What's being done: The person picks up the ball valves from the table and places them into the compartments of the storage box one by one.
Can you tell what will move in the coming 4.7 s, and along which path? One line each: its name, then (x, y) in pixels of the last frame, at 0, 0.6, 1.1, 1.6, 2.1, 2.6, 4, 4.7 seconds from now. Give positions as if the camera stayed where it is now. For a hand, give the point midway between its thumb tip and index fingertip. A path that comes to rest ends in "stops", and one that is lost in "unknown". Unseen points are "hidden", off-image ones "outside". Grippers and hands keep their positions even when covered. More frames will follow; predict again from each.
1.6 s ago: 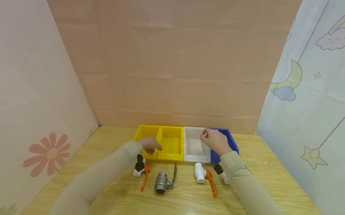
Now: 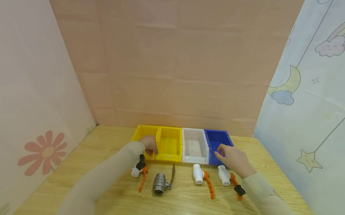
white ball valve with orange handle: (226, 176) (226, 176) (225, 176) (225, 176) (225, 176) (225, 175) (225, 159) (220, 139)
right hand: (220, 157) (228, 174) (225, 174) (225, 177) (225, 178) (225, 179) (226, 163) (221, 142)

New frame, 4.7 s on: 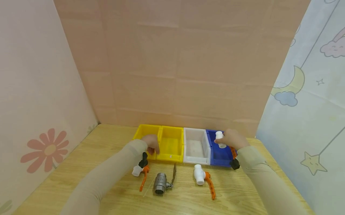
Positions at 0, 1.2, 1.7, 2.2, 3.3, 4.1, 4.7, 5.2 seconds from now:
white ball valve with orange handle: (223, 140) (219, 139) (217, 141) (216, 143) stops
right hand: (223, 143) (219, 140) (218, 143) (217, 144) (217, 146) (218, 140) (213, 132) (206, 141)

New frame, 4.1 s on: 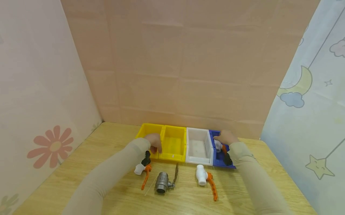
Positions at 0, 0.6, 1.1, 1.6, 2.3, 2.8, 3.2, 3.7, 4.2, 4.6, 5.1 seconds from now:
white ball valve with orange handle: (203, 176) (203, 176) (203, 176) (203, 176) (205, 176) (204, 176) (204, 176) (203, 173) (201, 158) (201, 142) (199, 134)
right hand: (221, 141) (216, 132) (209, 141) (206, 162) (206, 176) (204, 179) (204, 179) (203, 177) (201, 162) (201, 147) (199, 138)

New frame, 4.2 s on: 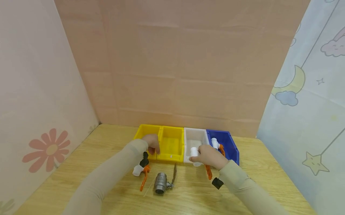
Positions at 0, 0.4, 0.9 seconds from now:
white ball valve with orange handle: (198, 158) (198, 142) (196, 134)
right hand: (198, 162) (197, 146) (196, 138)

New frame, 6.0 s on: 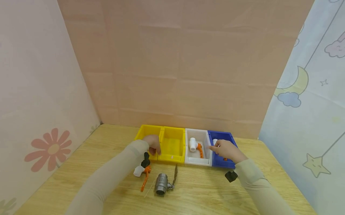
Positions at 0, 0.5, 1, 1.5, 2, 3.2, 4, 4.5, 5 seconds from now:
left hand: (161, 155) (161, 155) (161, 155) (161, 154) (160, 153) (176, 190) (177, 191) stops

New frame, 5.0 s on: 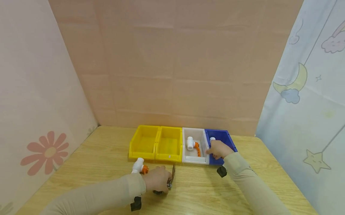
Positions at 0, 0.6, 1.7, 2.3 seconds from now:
metal ball valve with lever: (161, 184) (161, 183) (160, 179) (164, 142)
left hand: (170, 192) (170, 192) (168, 188) (171, 150)

